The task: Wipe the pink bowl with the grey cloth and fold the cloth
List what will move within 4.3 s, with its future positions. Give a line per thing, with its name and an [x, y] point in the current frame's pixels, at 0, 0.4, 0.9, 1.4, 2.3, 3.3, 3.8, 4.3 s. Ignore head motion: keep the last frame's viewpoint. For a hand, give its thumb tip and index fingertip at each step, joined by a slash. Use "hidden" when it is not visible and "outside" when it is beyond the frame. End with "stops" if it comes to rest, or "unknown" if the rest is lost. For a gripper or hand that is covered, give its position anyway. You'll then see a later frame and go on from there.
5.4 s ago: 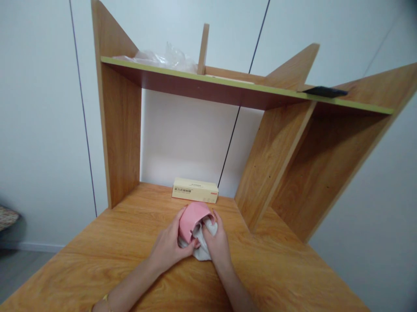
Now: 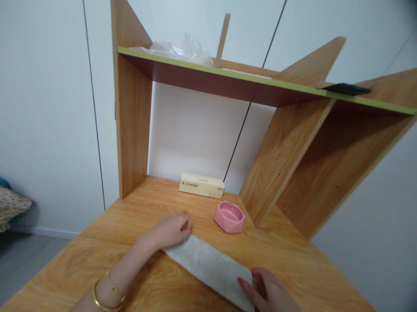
grey cloth: [210, 268] [227, 270] [204, 257] [198, 253] [235, 244] stops
left hand: [185, 232]/[188, 232] [212, 273]/[216, 257] [192, 218]/[198, 217] [186, 217]/[190, 215] [189, 220]/[192, 222] [189, 229]/[196, 222] stops
right hand: [245, 280]/[251, 284] [262, 270]/[270, 273] [206, 229]/[206, 220] [212, 232]/[217, 237] [205, 234]/[199, 232] [177, 259]/[168, 238] stops

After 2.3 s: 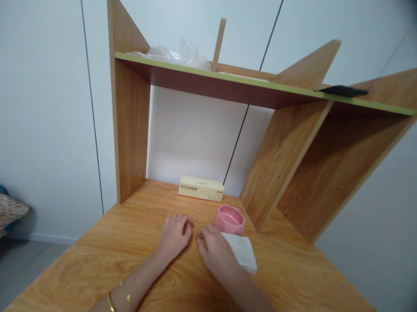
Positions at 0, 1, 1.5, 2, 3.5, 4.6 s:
left hand: [188, 225]/[192, 227] [189, 235]/[196, 227] stops
right hand: [205, 240]/[199, 237] [176, 266]/[167, 244] stops

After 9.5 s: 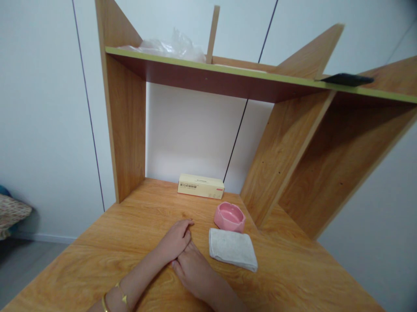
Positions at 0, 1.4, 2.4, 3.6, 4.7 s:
left hand: [187, 233]/[195, 225] [187, 234]/[195, 225] [187, 233]/[194, 225] [187, 233]/[195, 226] [204, 276]/[206, 280]

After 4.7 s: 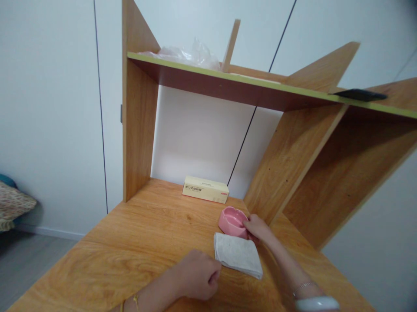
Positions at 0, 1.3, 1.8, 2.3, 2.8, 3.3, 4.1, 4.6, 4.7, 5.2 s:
grey cloth: [238, 255] [222, 248] [174, 230] [166, 240] stops
left hand: [210, 281]/[212, 285] [215, 295]/[214, 298] unknown

